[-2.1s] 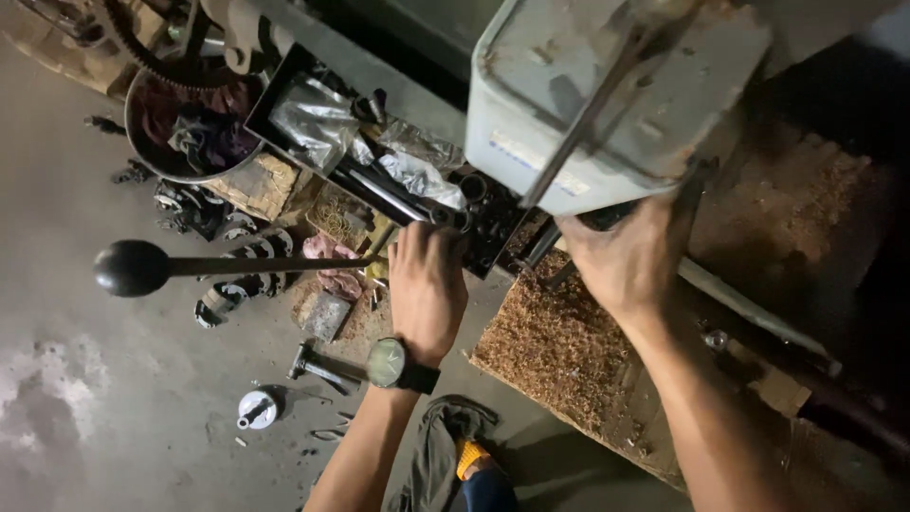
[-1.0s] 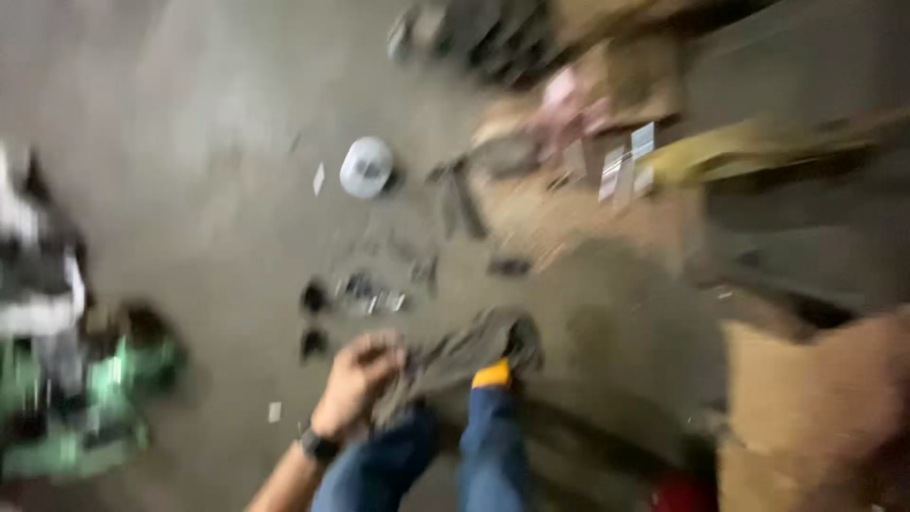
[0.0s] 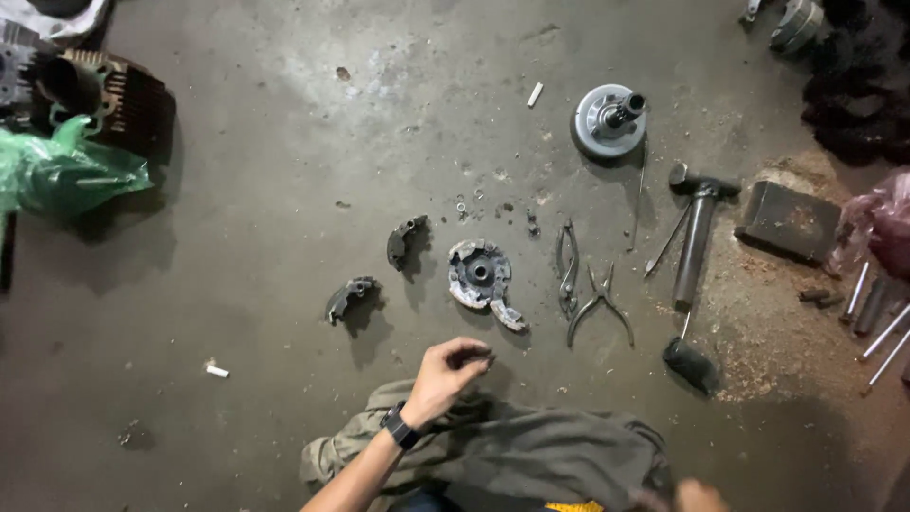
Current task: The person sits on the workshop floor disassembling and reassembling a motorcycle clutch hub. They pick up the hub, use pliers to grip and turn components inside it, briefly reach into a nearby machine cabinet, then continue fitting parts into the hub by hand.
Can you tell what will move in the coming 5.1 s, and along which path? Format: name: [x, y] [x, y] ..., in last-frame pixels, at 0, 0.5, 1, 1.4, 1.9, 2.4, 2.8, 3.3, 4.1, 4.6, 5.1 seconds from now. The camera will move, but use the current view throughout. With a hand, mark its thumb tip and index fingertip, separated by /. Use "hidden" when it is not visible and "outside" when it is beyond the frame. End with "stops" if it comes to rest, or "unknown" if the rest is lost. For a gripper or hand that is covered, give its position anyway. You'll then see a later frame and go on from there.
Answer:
round metal clutch hub: [481, 273] [481, 273] [481, 286] [482, 289] [483, 287] [487, 288] [487, 289] [495, 291] [486, 293] stops
left hand: [485, 365]/[488, 352] [476, 340]/[479, 324] [476, 320]/[466, 253] [480, 318]/[466, 259] [480, 323]/[466, 261] [476, 320]/[468, 262] [474, 318]/[504, 274] [480, 311]/[505, 272] [488, 322]/[459, 269] stops

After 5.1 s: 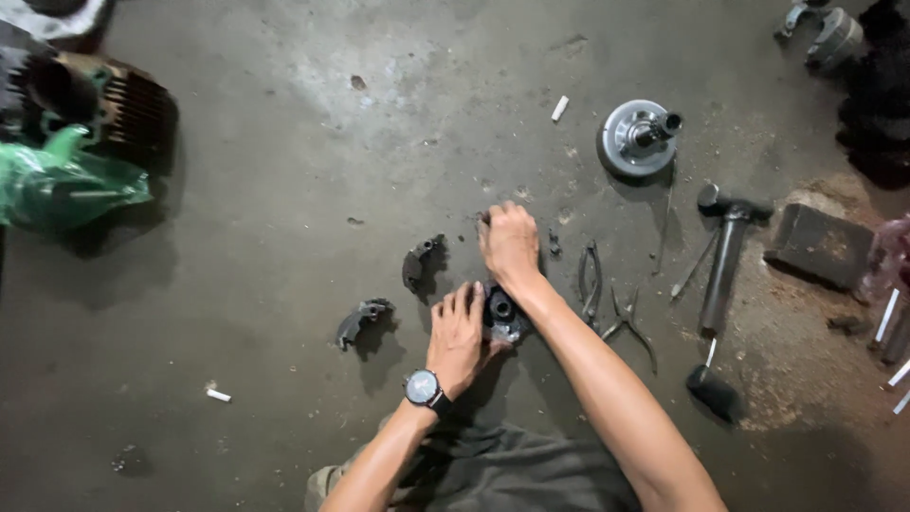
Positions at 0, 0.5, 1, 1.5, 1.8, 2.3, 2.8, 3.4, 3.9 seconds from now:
round metal clutch hub: [502, 313] [508, 309] [507, 313] [512, 301] [513, 297] [509, 305] [514, 304] stops
left hand: [506, 346]/[477, 283] [507, 345]/[481, 284] [507, 351]/[477, 288] [495, 339]/[475, 286] [470, 323]/[466, 301] [467, 333]/[465, 315] [475, 338]/[462, 303] [500, 337]/[478, 278] [499, 337]/[479, 278]
right hand: [480, 227]/[492, 220] [538, 329]/[533, 317] [539, 337]/[529, 320] [480, 212]/[484, 202] [483, 213]/[490, 202] [495, 307]/[490, 296] [499, 310]/[500, 293] [546, 298]/[546, 292] [546, 298]/[546, 291]

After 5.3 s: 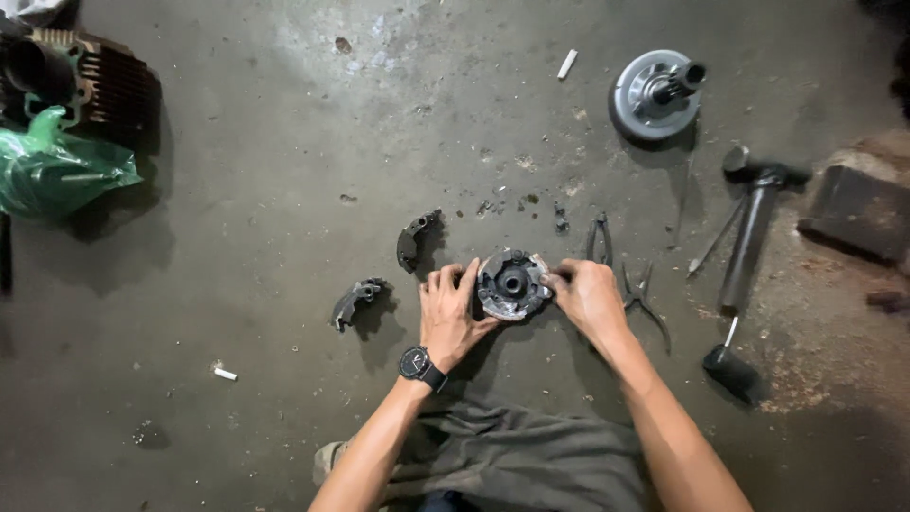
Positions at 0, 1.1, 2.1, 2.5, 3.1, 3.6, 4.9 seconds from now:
slip-joint pliers: [600, 239] [600, 239] [522, 273] [514, 279] [514, 277] [538, 274] [563, 244]
left hand: [502, 321]/[475, 259] [488, 216]/[486, 208] [483, 264]/[483, 259] [492, 274]/[488, 267] [495, 279]/[491, 274] [492, 285]/[499, 288] [476, 281]/[469, 279]
right hand: [548, 277]/[555, 272] [591, 280]/[614, 285] [529, 292]/[525, 286] [516, 303]/[522, 303] [523, 297]/[526, 306] [528, 295]/[515, 294] [563, 273]/[563, 276]

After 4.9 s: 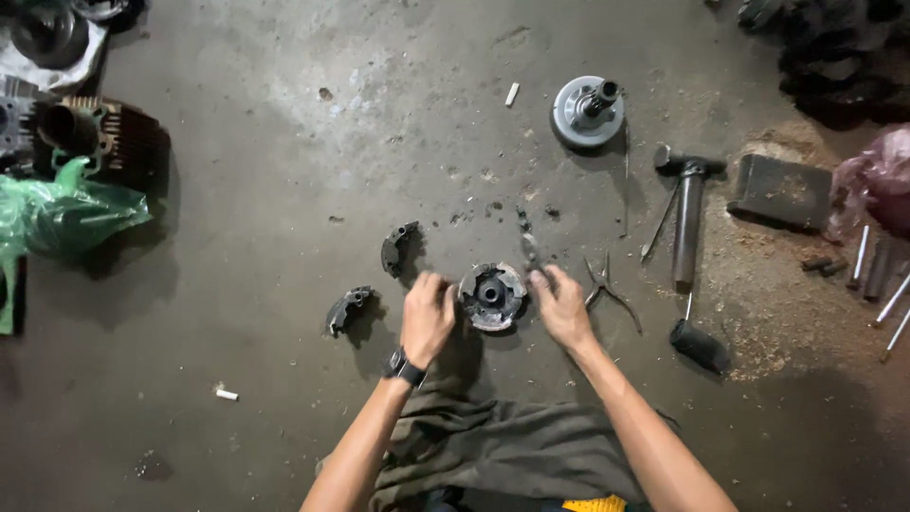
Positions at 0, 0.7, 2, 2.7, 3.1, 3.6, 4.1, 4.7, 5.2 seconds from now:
round metal clutch hub: [492, 297] [493, 293] [488, 292] [488, 290] [484, 285] [483, 286] [475, 272] stops
slip-joint pliers: [530, 253] [535, 274] [513, 272] [515, 273] [515, 269] [503, 228] [557, 225] [501, 235] [484, 259]
left hand: [453, 289]/[447, 289] [480, 255]/[474, 253] [482, 276]/[481, 258] [482, 274]/[481, 258] [487, 285]/[467, 248] [494, 319]/[460, 265] [441, 216]/[441, 213] [454, 221]/[455, 214] [463, 246]/[459, 237]
right hand: [532, 276]/[533, 281] [529, 280]/[536, 265] [512, 262]/[511, 279] [513, 267]/[521, 278] [509, 258]/[522, 277] [503, 234]/[507, 241] [532, 233]/[522, 228] [502, 249]/[496, 249] [481, 271]/[487, 277]

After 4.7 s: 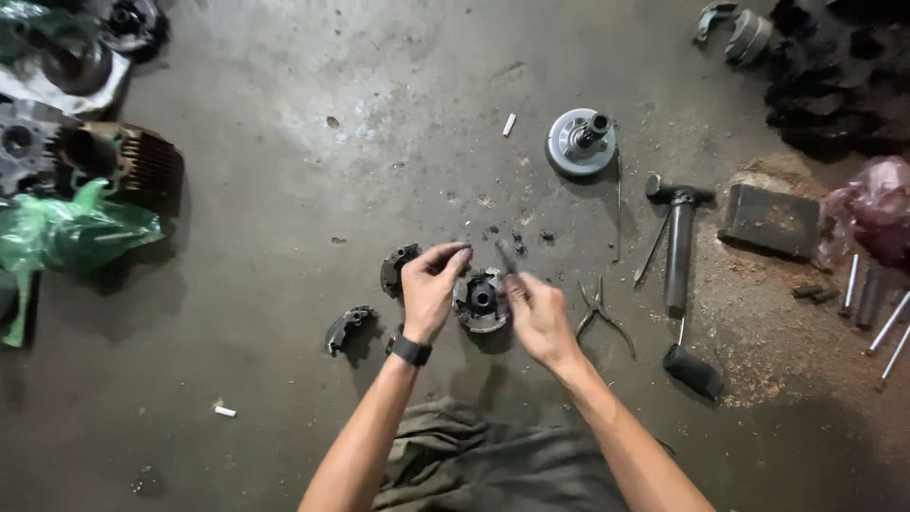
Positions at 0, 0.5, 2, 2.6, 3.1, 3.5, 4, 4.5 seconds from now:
round metal clutch hub: [483, 300] [483, 300] [483, 300] [491, 299] [494, 304] [501, 313] stops
slip-joint pliers: [510, 269] [493, 293] [525, 293] [521, 301] [544, 298] [555, 283] [549, 290] [540, 295]
left hand: [465, 255]/[465, 247] [473, 279]/[469, 270] [501, 381]/[512, 379] [476, 304]/[481, 303] [472, 311]/[464, 299] [481, 285]/[482, 281] [495, 272]/[490, 270] [493, 284]/[493, 274]
right hand: [511, 282]/[505, 282] [490, 304]/[496, 309] [529, 295]/[521, 316] [514, 308]/[508, 317] [537, 308]/[532, 311] [546, 294]/[543, 291] [544, 299]/[543, 312] [539, 292]/[538, 287]

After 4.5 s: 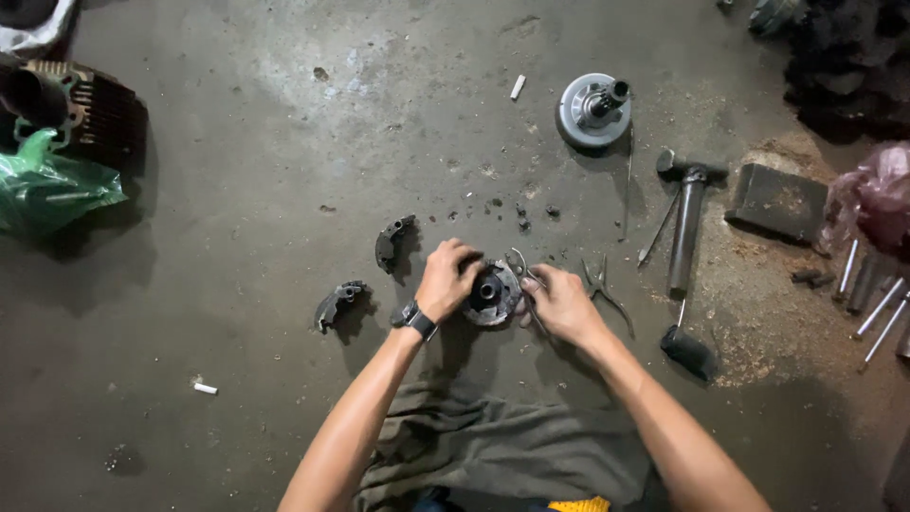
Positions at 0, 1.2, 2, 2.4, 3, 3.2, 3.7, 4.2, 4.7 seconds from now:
slip-joint pliers: [528, 279] [518, 283] [515, 279] [525, 274] [502, 236] [593, 238] [532, 244] [522, 253] [484, 265]
left hand: [478, 264]/[478, 253] [482, 283]/[482, 265] [481, 279]/[481, 263] [491, 308]/[471, 252] [485, 328]/[464, 266] [441, 252]/[447, 228] [439, 213]/[443, 210] [447, 212]/[443, 202] [434, 257]/[435, 252]
right hand: [527, 275]/[525, 269] [513, 276]/[514, 293] [508, 274]/[523, 289] [510, 262]/[526, 279] [507, 252]/[512, 262] [547, 240]/[554, 228] [514, 257]/[510, 255] [505, 270]/[501, 268] [481, 268]/[481, 277]

